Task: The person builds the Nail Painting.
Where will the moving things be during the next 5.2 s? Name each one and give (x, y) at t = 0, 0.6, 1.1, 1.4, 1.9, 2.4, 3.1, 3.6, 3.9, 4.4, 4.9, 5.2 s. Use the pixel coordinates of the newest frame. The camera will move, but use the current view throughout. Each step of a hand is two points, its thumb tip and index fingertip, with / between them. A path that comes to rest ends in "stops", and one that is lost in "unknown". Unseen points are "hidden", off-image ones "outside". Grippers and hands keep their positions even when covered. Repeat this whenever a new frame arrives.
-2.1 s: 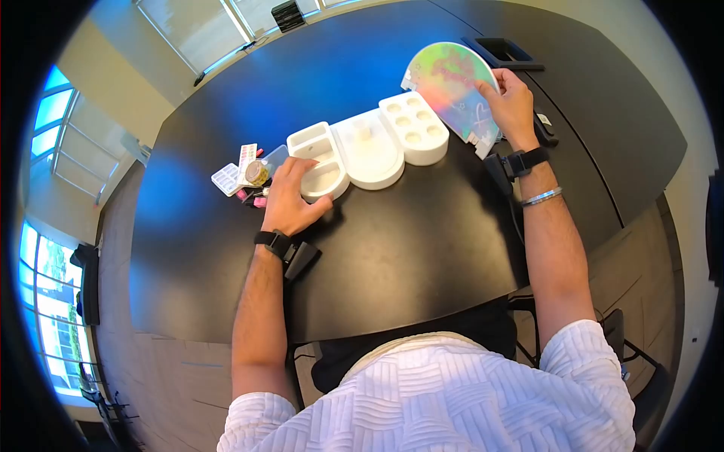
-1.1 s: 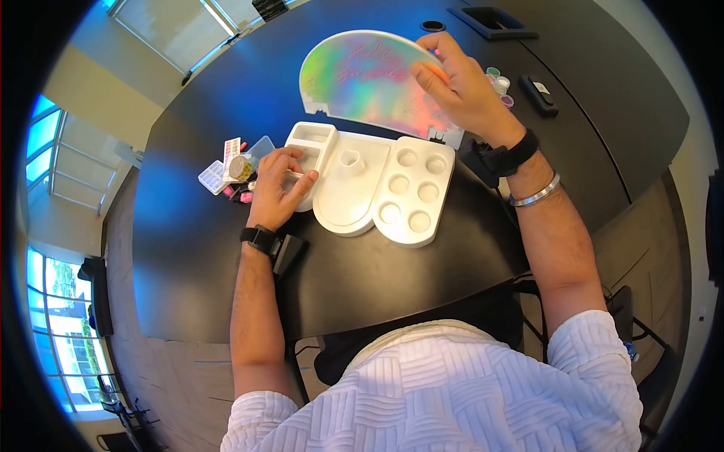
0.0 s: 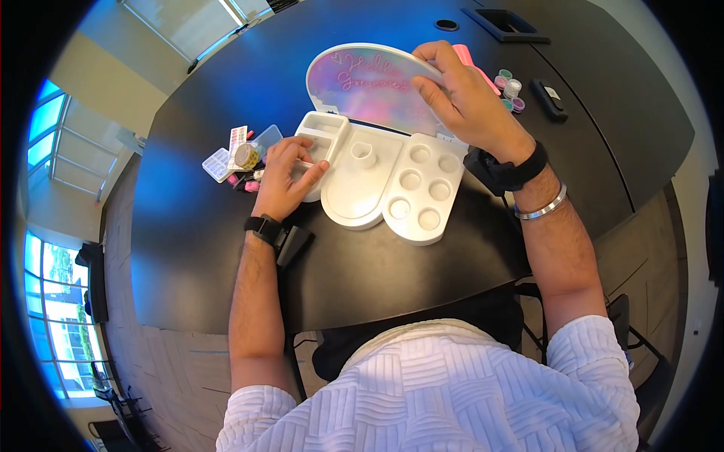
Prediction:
holographic arched backdrop panel: (379, 89) (384, 88) (378, 94) (378, 101) (378, 99) (377, 99) (382, 102) (379, 103) stops
right hand: (413, 79)/(414, 59) (416, 82)/(414, 60) (410, 89)/(406, 71) (405, 104)/(400, 85) (416, 109)/(417, 90) (416, 110)/(408, 79) (420, 116)/(420, 88) (428, 126)/(435, 101) (427, 122)/(437, 97) (430, 127)/(437, 104) (430, 125)/(447, 107) (468, 85)/(480, 88)

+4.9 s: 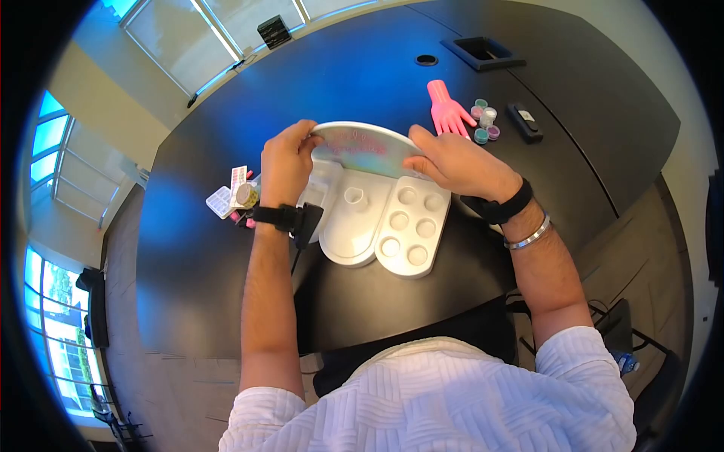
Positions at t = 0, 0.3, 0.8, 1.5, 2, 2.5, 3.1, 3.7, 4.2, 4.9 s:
holographic arched backdrop panel: (365, 149) (363, 145) (336, 125) stops
pink practice hand: (446, 111) (446, 111) (446, 111) (453, 102) (425, 92) (345, 155) (335, 171) (339, 167) (337, 164) (336, 162)
left hand: (316, 135)/(315, 125) (308, 134)/(308, 128) (286, 130)/(282, 130) (294, 143)/(288, 139) (308, 179)/(304, 175) (319, 186)/(317, 165) (314, 192)/(328, 165) (316, 196)/(331, 163) (315, 197)/(332, 165) (314, 196)/(322, 162)
right hand: (407, 163)/(422, 145) (441, 122)/(453, 123) (452, 139)/(468, 125) (476, 97)/(473, 106) (473, 86)/(461, 86) (380, 164)/(372, 150) (360, 212)/(350, 193) (359, 218)/(355, 189) (362, 217)/(352, 189) (358, 184)/(362, 162)

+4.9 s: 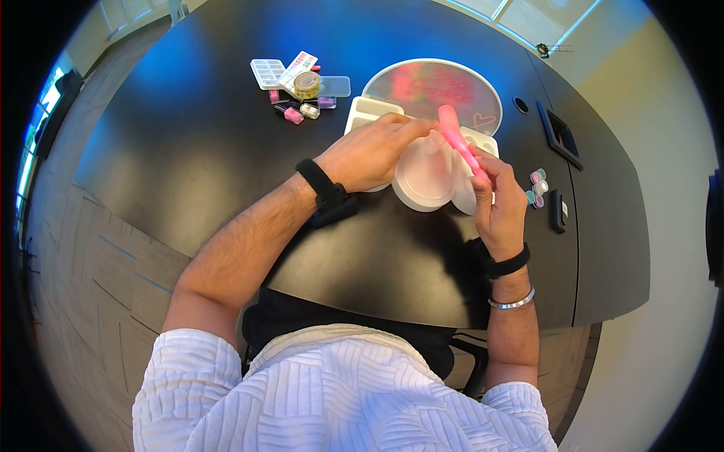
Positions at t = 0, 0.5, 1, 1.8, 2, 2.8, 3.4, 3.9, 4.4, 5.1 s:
pink practice hand: (457, 138) (442, 141) stops
purple glitter pot: (539, 202) (539, 202) (539, 202) (539, 202) (539, 202) (539, 202) (539, 202) (540, 201) (541, 199) (521, 168)
left hand: (396, 145)/(429, 123) (398, 147)/(433, 122) (397, 146)/(429, 126) (391, 147)/(436, 137) (392, 143)/(439, 137) (397, 141)/(443, 132) (402, 145)/(445, 134) (396, 142)/(440, 133) (378, 110)/(384, 96) (380, 112)/(381, 105)
right hand: (466, 173)/(475, 156) (428, 197)/(446, 173) (426, 194)/(441, 167) (427, 195)/(440, 170) (430, 195)/(441, 171) (451, 190)/(457, 156) (445, 193)/(456, 162) (539, 179)/(546, 172) (537, 201)/(540, 193) (524, 173)/(530, 162)

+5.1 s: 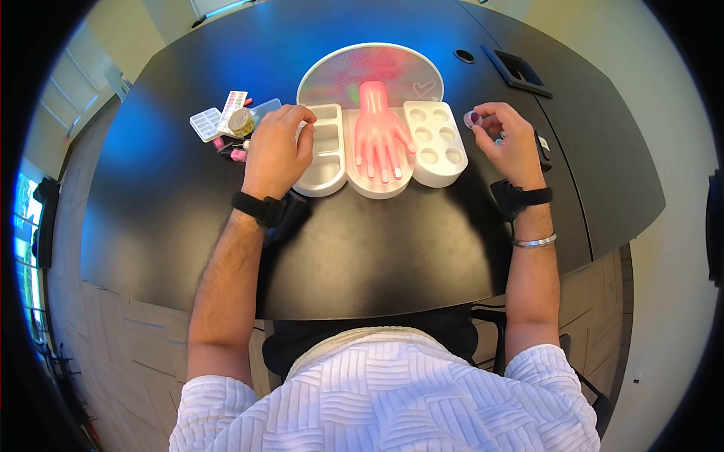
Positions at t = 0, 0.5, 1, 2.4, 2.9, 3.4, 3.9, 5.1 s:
purple glitter pot: (473, 119) (440, 127) (418, 110) stops
green glitter pot: (507, 117) (507, 117) (507, 117) (507, 117) (506, 116) (526, 139) (529, 139) (420, 133)
left hand: (308, 122)/(307, 115) (304, 110)/(306, 104) (308, 113)/(308, 106) (315, 111)/(322, 108) stops
right hand: (478, 122)/(480, 109) (447, 129)/(446, 122) (433, 135)/(420, 111) (525, 132)/(520, 117) (522, 139)/(508, 112) (525, 136)/(525, 129) (531, 137)/(529, 128) (432, 136)/(425, 127)

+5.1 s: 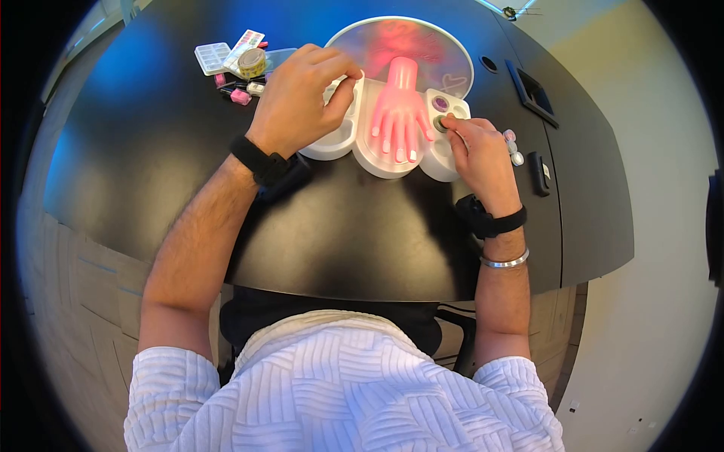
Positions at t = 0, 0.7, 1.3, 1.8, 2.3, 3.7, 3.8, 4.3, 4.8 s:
silver glitter pot: (512, 148) (510, 147) (515, 130) (442, 146) stops
teal glitter pot: (503, 159) (503, 159) (503, 159) hidden hidden (466, 130) (466, 128) (462, 131) (462, 133)
right hand: (452, 130)/(447, 119) (518, 147)/(520, 141) (515, 131)/(520, 131) (446, 152)/(451, 142) (462, 146)/(465, 137) (472, 134)/(475, 123) (470, 132)/(473, 123) (468, 132)/(471, 126) (513, 133)/(519, 134)

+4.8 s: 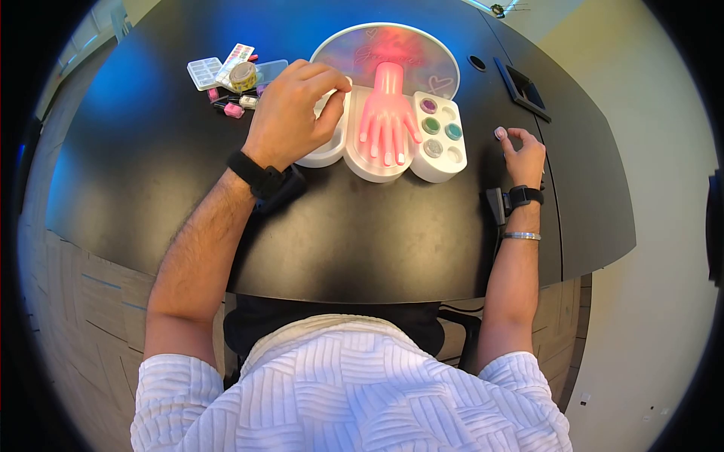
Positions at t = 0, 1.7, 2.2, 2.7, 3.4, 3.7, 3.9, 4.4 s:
pink glitter pot: (500, 133) (450, 111) stops
right hand: (503, 129)/(510, 129) (453, 114)/(453, 106) (458, 114)/(453, 107) (470, 130)/(452, 110) (512, 145)/(515, 131) stops

